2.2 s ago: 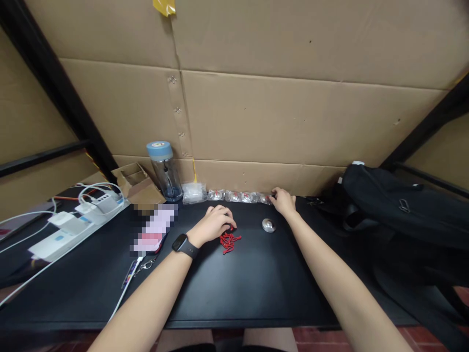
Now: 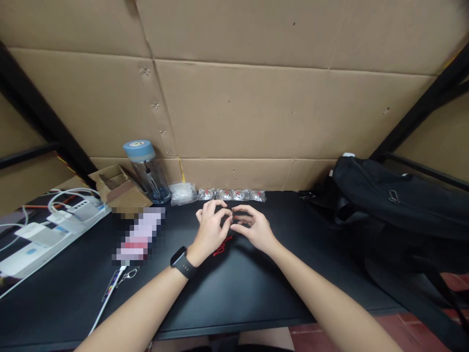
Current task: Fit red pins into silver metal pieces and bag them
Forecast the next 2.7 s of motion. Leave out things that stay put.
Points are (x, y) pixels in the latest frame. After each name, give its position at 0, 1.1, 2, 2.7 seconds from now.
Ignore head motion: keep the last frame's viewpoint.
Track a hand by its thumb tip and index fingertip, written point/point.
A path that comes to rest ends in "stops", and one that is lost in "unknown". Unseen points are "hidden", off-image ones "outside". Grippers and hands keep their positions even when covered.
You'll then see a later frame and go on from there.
round silver metal piece: (237, 218) (236, 227) (240, 229) (240, 229)
left hand: (229, 218)/(231, 217) (231, 225)/(235, 218) (232, 240)/(230, 234) (231, 222)/(235, 224)
right hand: (232, 228)/(234, 211) (242, 225)/(243, 226) (265, 231)/(257, 221) (259, 229)/(251, 215)

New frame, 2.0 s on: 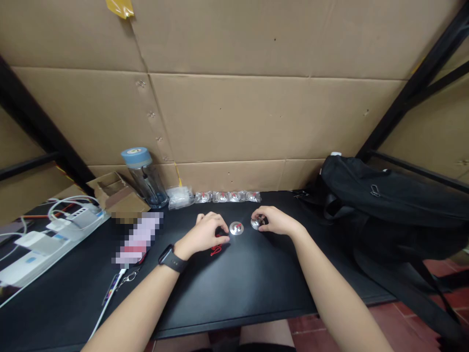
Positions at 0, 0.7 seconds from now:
left hand: (229, 240)/(227, 234) (227, 222)/(231, 224)

